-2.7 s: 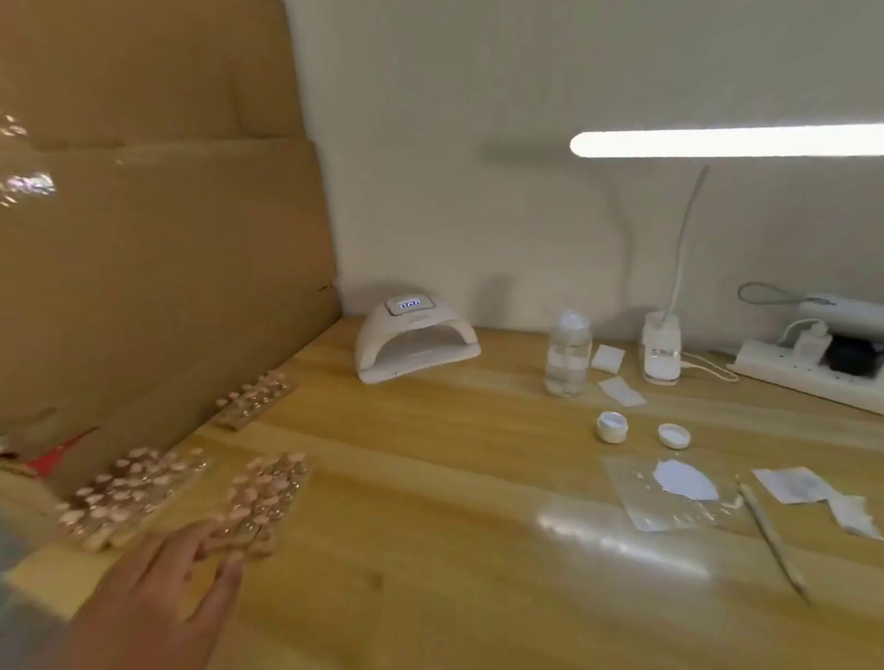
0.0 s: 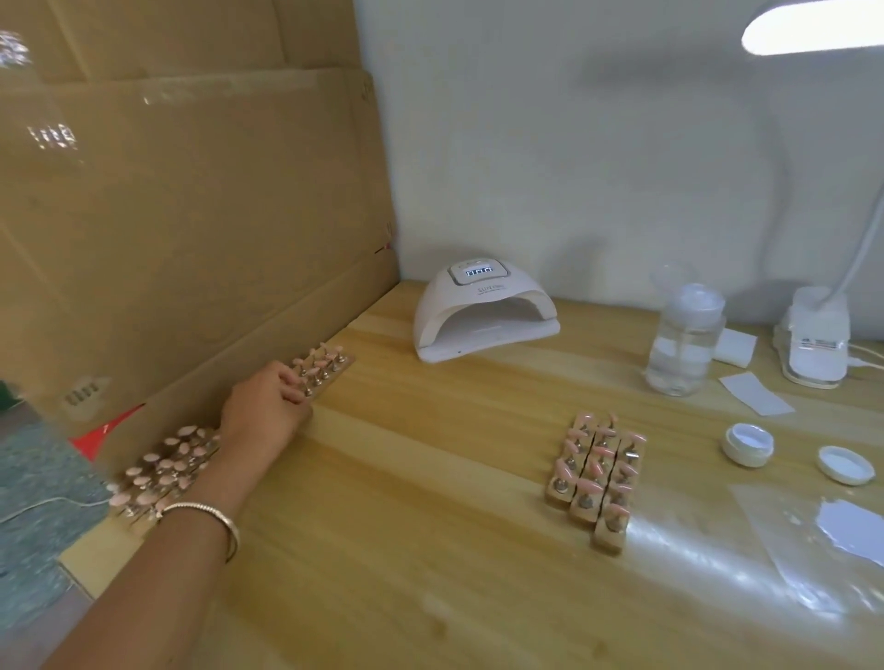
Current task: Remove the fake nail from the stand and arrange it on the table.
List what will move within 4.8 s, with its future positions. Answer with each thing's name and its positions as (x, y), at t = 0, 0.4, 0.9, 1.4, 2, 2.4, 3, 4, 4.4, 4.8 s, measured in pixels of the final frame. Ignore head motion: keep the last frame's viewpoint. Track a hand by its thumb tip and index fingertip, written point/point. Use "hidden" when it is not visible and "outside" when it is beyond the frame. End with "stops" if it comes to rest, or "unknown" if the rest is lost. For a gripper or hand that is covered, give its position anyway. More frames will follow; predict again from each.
wooden strip stand with pink nails: (622, 493) (622, 493) (622, 493) (622, 493) (617, 483) (641, 536) (715, 597) outside stops
pink fake nail on metal holder: (616, 517) (616, 517) (616, 517) (616, 517) (607, 511) (612, 556) (648, 586) (876, 647) stops
pink fake nail on metal holder: (622, 493) (622, 493) (622, 493) (622, 493) (615, 490) (632, 539) (683, 585) outside stops

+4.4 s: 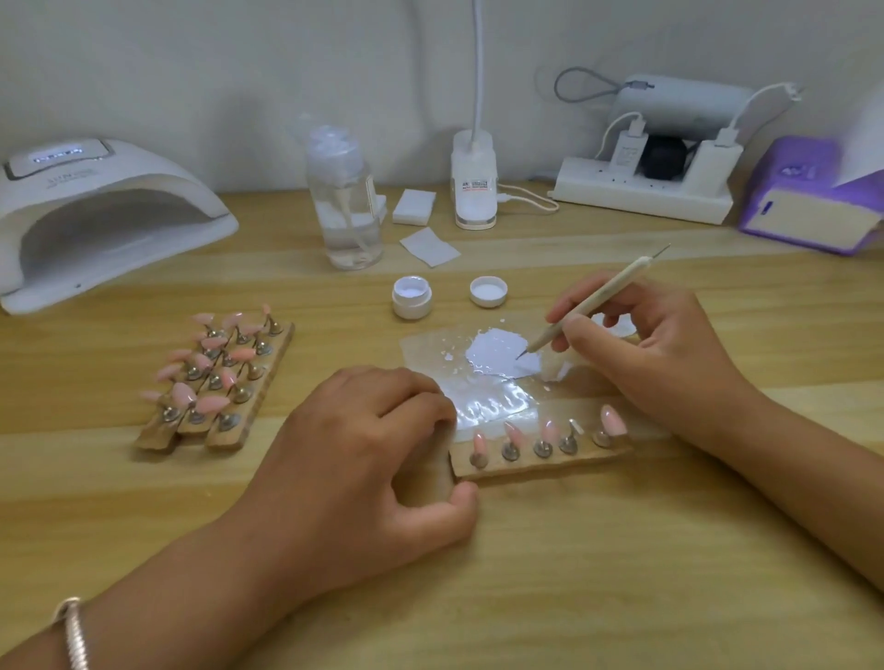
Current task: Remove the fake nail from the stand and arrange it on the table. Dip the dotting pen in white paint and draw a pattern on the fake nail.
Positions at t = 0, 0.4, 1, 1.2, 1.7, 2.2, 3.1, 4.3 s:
white dotting pen: (591, 303) (587, 310) (588, 304) (602, 294) (592, 302) (629, 306) (633, 323) (730, 285)
pink fake nail on metal holder: (478, 449) (478, 449) (478, 449) (478, 449) (478, 449) (478, 449) (478, 449) (512, 473)
left hand: (465, 492)/(444, 439) (466, 486)/(447, 437) (474, 485)/(451, 436) (478, 490)/(453, 440) (471, 486)/(450, 442) (479, 505)/(451, 400) (466, 498)/(465, 437) (515, 484)/(524, 494)
right hand: (564, 323)/(547, 322) (557, 330)/(540, 335) (564, 324)/(547, 329) (573, 317)/(557, 322) (563, 321)/(553, 331) (593, 321)/(582, 323) (598, 334)/(574, 329) (610, 278)/(594, 289)

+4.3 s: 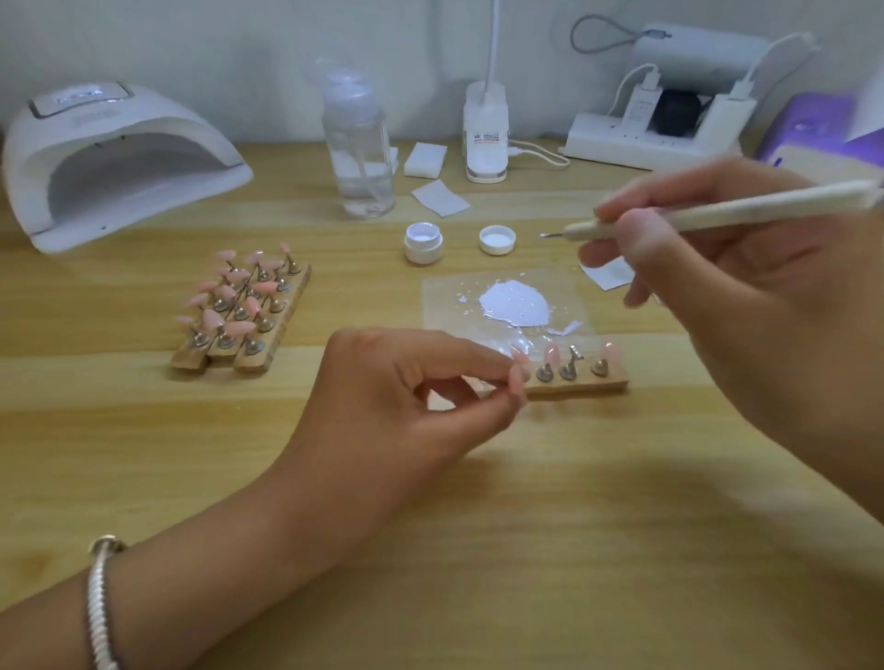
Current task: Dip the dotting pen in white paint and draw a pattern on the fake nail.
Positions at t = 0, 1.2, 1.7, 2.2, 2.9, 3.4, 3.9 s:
white dotting pen: (725, 214) (693, 330) (685, 331) (677, 330) (763, 207) (544, 215) (548, 226)
pink fake nail on metal holder: (515, 381) (540, 402) (541, 403) (541, 404) (540, 397) (536, 387) (535, 387)
left hand: (517, 389)/(525, 397) (552, 419)/(555, 418) (551, 419)/(553, 418) (546, 422)/(553, 418) (552, 408)/(555, 407) (552, 404)/(550, 398) (549, 402)/(551, 399)
right hand: (613, 205)/(598, 216) (564, 295)/(586, 361) (558, 300)/(569, 365) (553, 304)/(571, 368) (614, 178)/(652, 249) (485, 226)/(523, 270) (499, 228)/(527, 272)

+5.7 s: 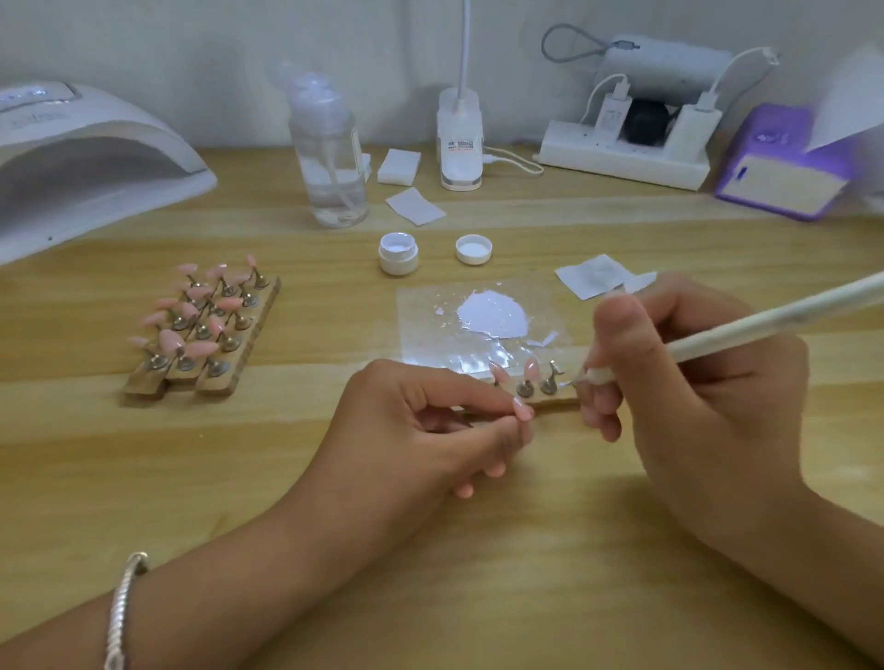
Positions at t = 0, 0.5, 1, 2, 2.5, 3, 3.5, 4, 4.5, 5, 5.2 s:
white dotting pen: (739, 332) (681, 346) (670, 344) (674, 339) (708, 176) (526, 197) (680, 164) (689, 366) (678, 358) stops
right hand: (611, 281)/(605, 371) (550, 324)/(557, 394) (534, 329)/(549, 398) (546, 323)/(555, 392) (579, 171)/(589, 251) (482, 195)/(493, 252) (555, 147)/(552, 231) (563, 334)/(573, 408) (544, 335)/(552, 399) (536, 336)/(550, 403) (533, 339)/(550, 405)

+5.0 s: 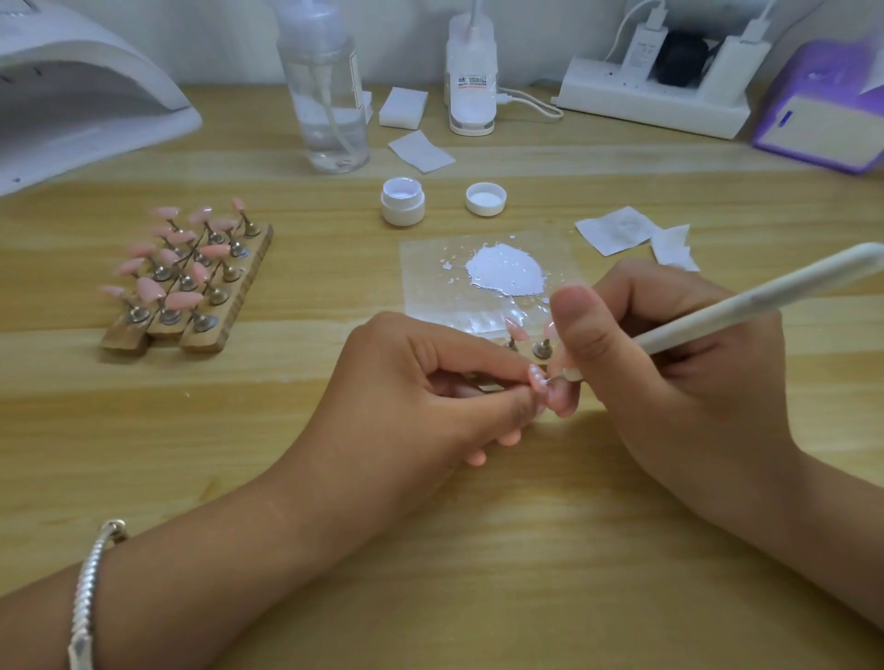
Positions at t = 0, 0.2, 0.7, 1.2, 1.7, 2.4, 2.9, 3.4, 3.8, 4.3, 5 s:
white dotting pen: (728, 314) (728, 313) (803, 279) (816, 271) outside (545, 157) (539, 158) (749, 125) (741, 146) (726, 151) (725, 152)
pink fake nail on metal holder: (537, 378) (537, 379) (535, 364) (482, 331) (478, 347) stops
pink fake nail on metal holder: (515, 334) (515, 334) (515, 334) (515, 334) (515, 334) (534, 343) (494, 279) (508, 281) (512, 287) stops
left hand: (545, 401)/(552, 393) (540, 399)/(552, 393) (544, 390)/(547, 380) (497, 352)/(502, 329) (525, 355)/(518, 319) (533, 333)/(532, 339) (504, 296)/(506, 294) (508, 292)/(518, 280) (507, 290)/(520, 285) stops
right hand: (565, 286)/(576, 364) (562, 291)/(575, 367) (698, 199)/(675, 299) (673, 210)/(656, 313) outside/(733, 133) (481, 134)/(499, 215) (483, 122)/(489, 211) (522, 99)/(570, 205) (540, 105)/(569, 229) (536, 118)/(563, 239) (548, 113)/(557, 235)

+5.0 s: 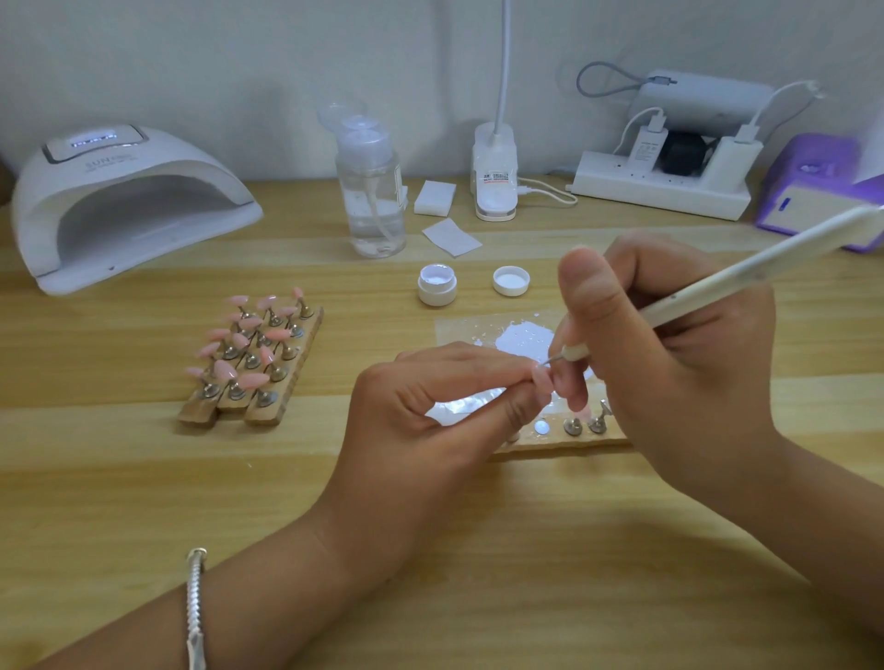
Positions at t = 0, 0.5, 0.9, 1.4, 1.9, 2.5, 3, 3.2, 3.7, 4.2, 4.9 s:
white dotting pen: (718, 286) (714, 289) (709, 287) (699, 199) (594, 282) (588, 286) (618, 263) (696, 232) (733, 286) (716, 296) (705, 302)
pink fake nail on metal holder: (541, 380) (540, 380) (539, 378) (530, 367) (518, 358) (520, 360) (522, 364) (526, 372) stops
right hand: (570, 249)/(582, 340) (562, 254)/(583, 345) (558, 261)/(573, 343) (581, 196)/(609, 274) (553, 250)/(543, 325) (548, 254)/(537, 324) (579, 222)/(546, 294) (586, 199)/(573, 283) (580, 248)/(594, 343) (550, 269)/(571, 346) (541, 276)/(568, 348)

